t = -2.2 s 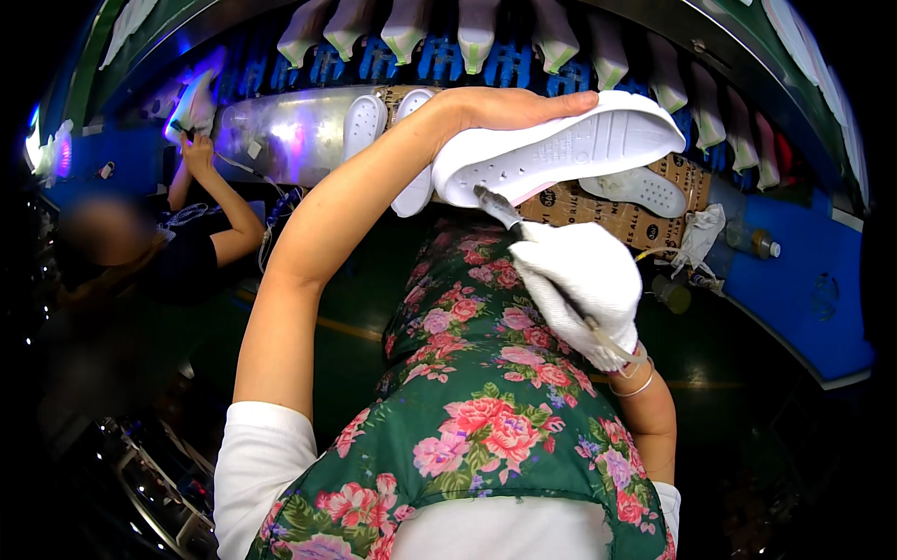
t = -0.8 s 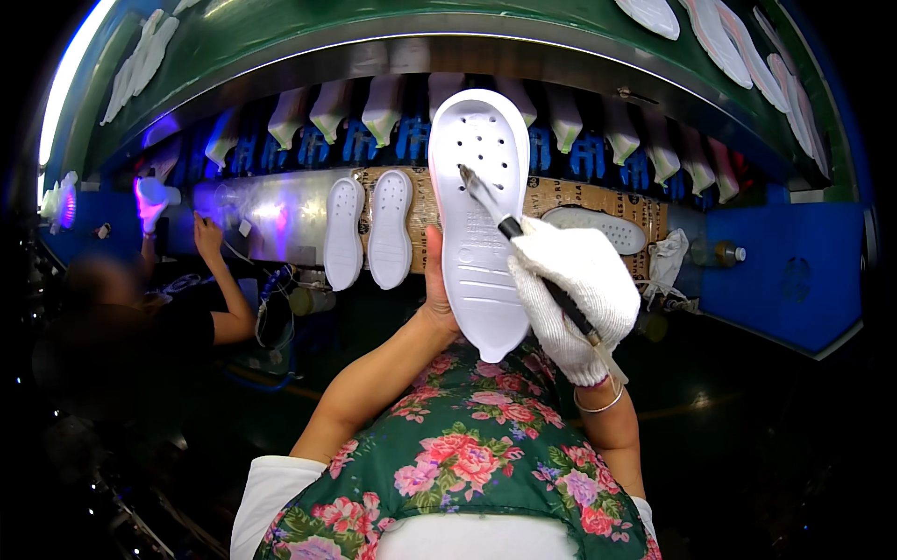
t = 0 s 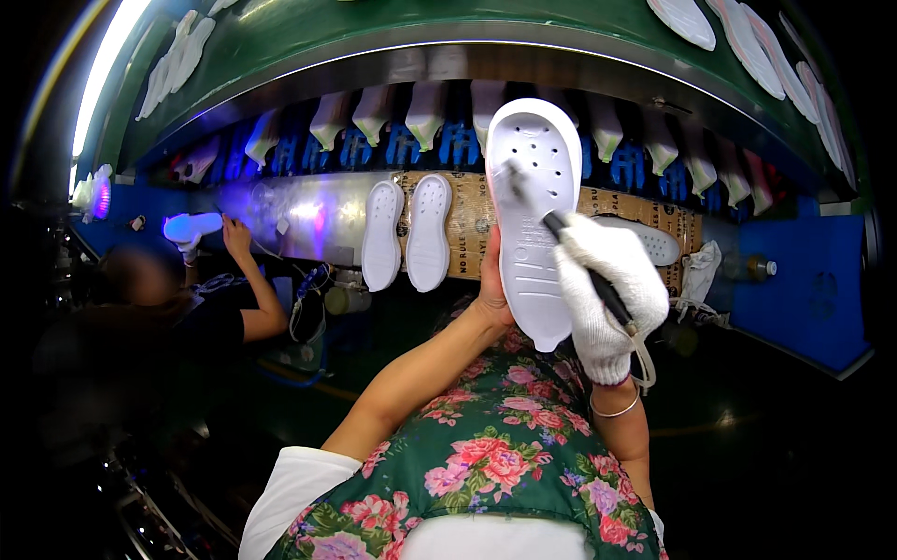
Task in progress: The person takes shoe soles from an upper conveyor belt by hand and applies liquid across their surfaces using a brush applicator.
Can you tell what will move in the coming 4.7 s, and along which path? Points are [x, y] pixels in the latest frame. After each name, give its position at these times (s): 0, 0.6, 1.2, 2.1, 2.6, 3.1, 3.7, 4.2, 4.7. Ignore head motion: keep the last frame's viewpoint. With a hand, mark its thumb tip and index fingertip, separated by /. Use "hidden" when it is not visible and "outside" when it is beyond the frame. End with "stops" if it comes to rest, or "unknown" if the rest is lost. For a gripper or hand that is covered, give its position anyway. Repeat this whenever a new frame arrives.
brush applicator with tube: [552, 223] [528, 265] [528, 285] [507, 304] [515, 299] [545, 265] [593, 280] [597, 271] [502, 271]
white shoe sole: [535, 224] [510, 187] [534, 175] [580, 185] [558, 175] [534, 214] outside stops
white shoe sole: hidden hidden hidden hidden hidden outside outside [387, 45] [480, 303]
left hand: [484, 219]/[553, 213] [450, 194]/[557, 191] [450, 167]/[561, 165] [482, 154]/[587, 174] [476, 150]/[573, 168] [469, 201]/[539, 196] [618, 24]/[621, 33] [290, 88]/[274, 72] [435, 239]/[494, 240]
right hand: [558, 258]/[561, 239] [535, 298]/[534, 280] [534, 323]/[530, 308] [519, 340]/[515, 321] [535, 318]/[535, 299] [565, 291]/[563, 277] [601, 290]/[605, 275] [610, 282]/[609, 262] [520, 289]/[522, 264]

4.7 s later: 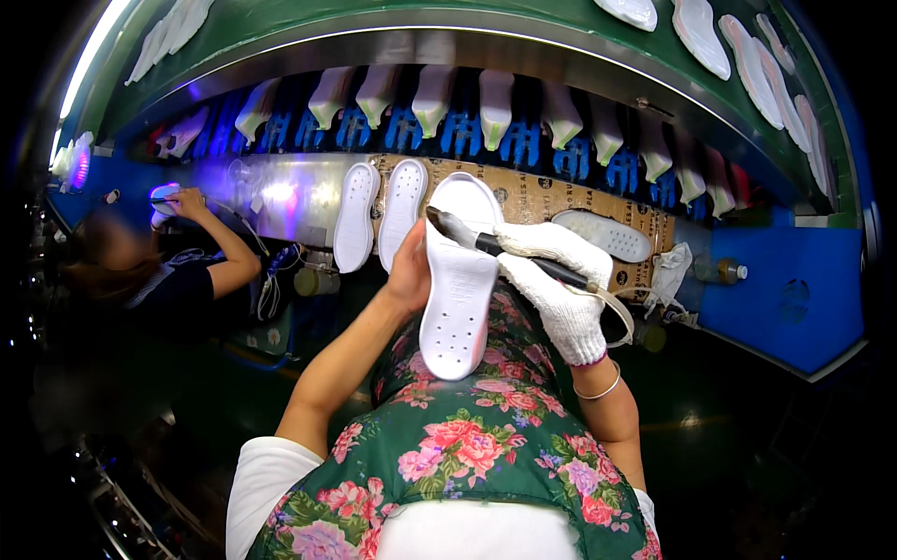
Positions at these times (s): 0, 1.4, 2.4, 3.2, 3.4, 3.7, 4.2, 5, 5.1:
brush applicator with tube: [486, 244] [443, 253] [451, 272] [451, 274] [437, 288] [444, 281] [452, 275] [521, 212] [511, 219]
white shoe sole: [458, 277] [452, 207] [440, 156] [511, 209] [499, 218] [489, 216] [492, 194] [478, 196] [474, 198]
left hand: [414, 214]/[472, 219] [383, 204]/[466, 182] [371, 142]/[476, 150] [506, 163]/[525, 199] [523, 181]/[519, 209] [533, 185]/[510, 205] [524, 160]/[509, 185] [476, 183]/[516, 190] [485, 202]/[513, 201]
right hand: [503, 263]/[506, 237] [462, 290]/[450, 271] [467, 306]/[456, 288] [462, 314]/[445, 299] [464, 312]/[452, 295] [468, 299]/[460, 282] [472, 306]/[461, 283] [536, 227]/[536, 208] [528, 232]/[528, 216]

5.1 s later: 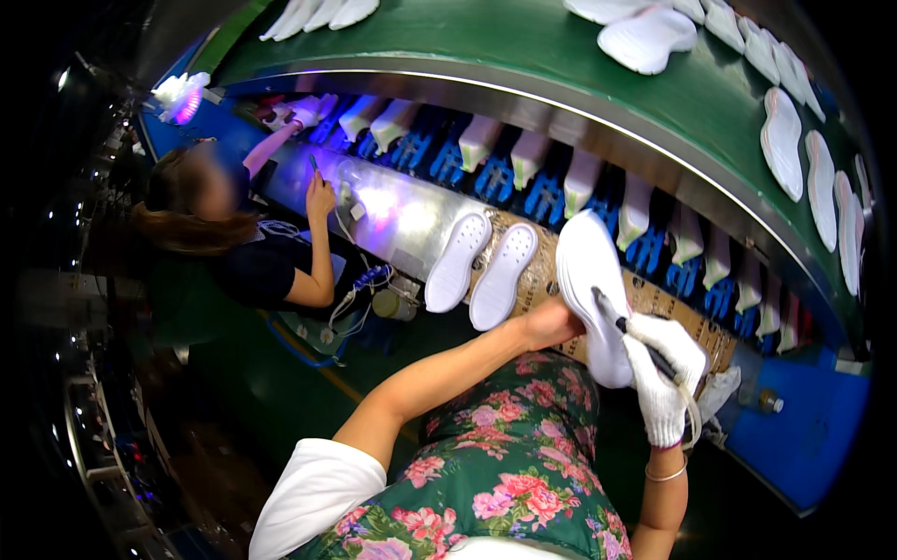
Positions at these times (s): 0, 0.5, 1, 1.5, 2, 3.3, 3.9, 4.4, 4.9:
brush applicator with tube: [622, 325] [621, 336] [650, 311] [640, 305] [629, 317] [601, 354] [567, 383] [681, 328] [665, 375]
white shoe sole: [597, 297] [597, 309] [609, 320] [613, 305] [606, 284] [653, 277] [666, 310] [623, 318] [686, 221]
left hand: [595, 295]/[615, 300] [532, 281]/[603, 290] [569, 300]/[631, 303] [564, 292]/[633, 306] [557, 262]/[635, 278] [591, 229]/[670, 279] [614, 242]/[674, 294] [595, 273]/[641, 307] [637, 177]/[719, 215]
right hand: [631, 340]/[637, 327] [626, 357]/[635, 345] [638, 349]/[653, 330] [625, 342]/[641, 322] [622, 349]/[635, 333] [593, 387]/[598, 374] [574, 408]/[580, 394] [673, 351]/[684, 341] [666, 390]/[678, 377]

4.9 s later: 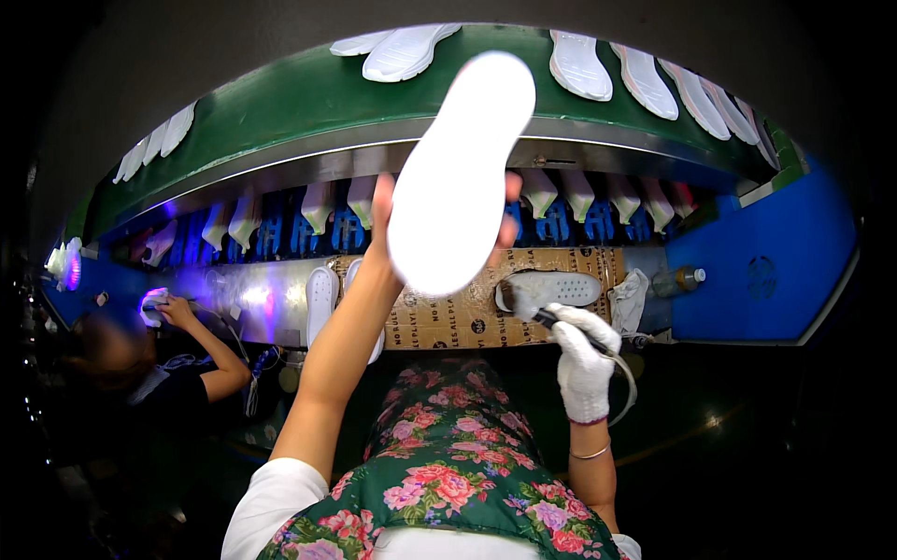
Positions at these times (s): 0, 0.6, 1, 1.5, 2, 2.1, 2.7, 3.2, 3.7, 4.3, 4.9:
brush applicator with tube: [544, 318] [491, 334] [497, 323] [425, 326] [411, 300] [402, 327] [408, 297] [369, 301] [325, 329] [344, 318] [346, 356]
white shoe sole: [460, 175] [497, 57] stops
white shoe sole: [406, 52] [385, 60] [303, 298] [415, 353] [417, 338] [407, 342] [376, 327] [359, 310] [318, 294] [298, 275] [307, 270]
left hand: [385, 166]/[497, 150] [359, 88]/[353, 75] [228, 241]/[242, 223] [367, 329]/[449, 336] [391, 315]/[452, 300] [386, 315]/[452, 302] [351, 312]/[436, 297] [323, 310]/[388, 271] [285, 296]/[358, 269] [270, 281]/[348, 262] [267, 272]/[338, 244]
right hand: [555, 330]/[558, 312] [502, 338]/[502, 324] [513, 328]/[506, 304] [442, 338]/[440, 317] [427, 324]/[414, 318] [430, 332]/[419, 325] [426, 314]/[419, 307] [388, 333]/[371, 317] [349, 351]/[331, 336] [361, 346]/[341, 330] [365, 371]/[356, 359]

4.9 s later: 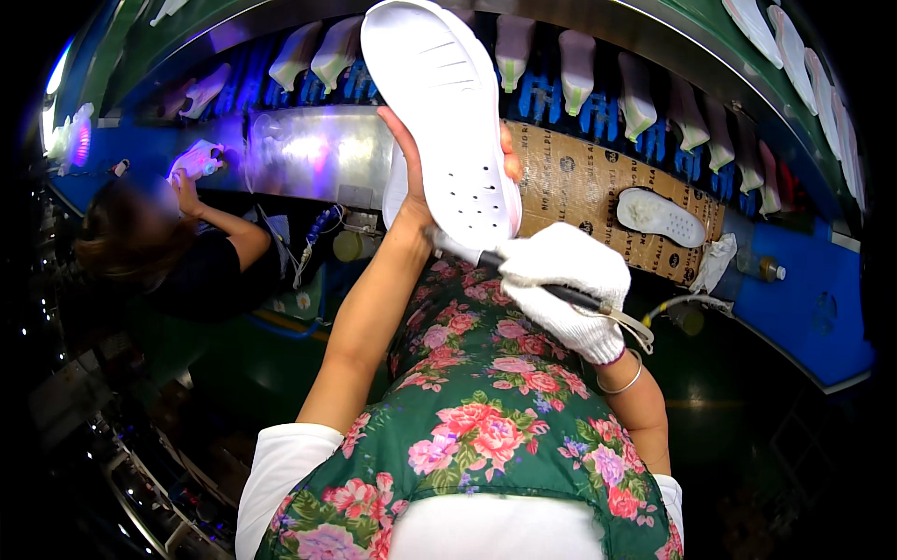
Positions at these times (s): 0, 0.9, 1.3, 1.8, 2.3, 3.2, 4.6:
brush applicator with tube: [489, 260] [488, 260] [486, 251] [496, 245] [530, 220] [539, 242] [569, 188]
white shoe sole: [448, 126] [542, 170] [539, 198] [532, 180] [541, 169] [547, 153] [530, 157]
left hand: [365, 117]/[491, 102] [519, 113]/[563, 153] [575, 152]/[567, 173] [571, 143]/[546, 157] [578, 121]/[555, 152] [563, 82]/[577, 125] [457, 153]/[566, 140]
right hand: [509, 284]/[509, 269] [507, 294]/[490, 278] [508, 285]/[493, 273] [508, 287]/[493, 271] [549, 248]/[543, 231] [558, 256]/[560, 235] [575, 227]/[584, 209]

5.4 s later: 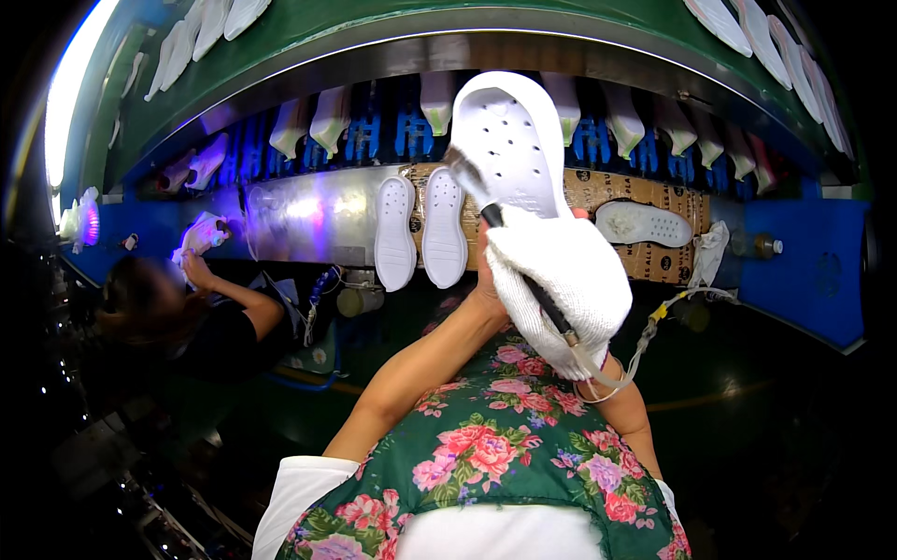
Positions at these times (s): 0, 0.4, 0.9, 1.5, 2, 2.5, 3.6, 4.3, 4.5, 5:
brush applicator with tube: [492, 216] [495, 231] [492, 238] [495, 254] [469, 314] [485, 300] [567, 215] [587, 282] [584, 287] [605, 251]
white shoe sole: [516, 189] [490, 171] [467, 152] [463, 145] [503, 153] [562, 191] [528, 211] [622, 7] outside outside
left hand: [469, 211]/[557, 193] [434, 196]/[528, 167] [409, 174]/[525, 157] [390, 165]/[510, 142] [397, 164]/[521, 149] [455, 161]/[550, 174] [461, 190]/[533, 197] outside outside outside
right hand: [513, 262]/[519, 221] [519, 259]/[520, 232] [509, 280]/[498, 259] [508, 290]/[496, 278] [498, 334]/[485, 320] [508, 329]/[497, 314] [570, 274]/[572, 255] [597, 294]/[603, 278] [595, 296]/[601, 281] [625, 249]/[619, 230]

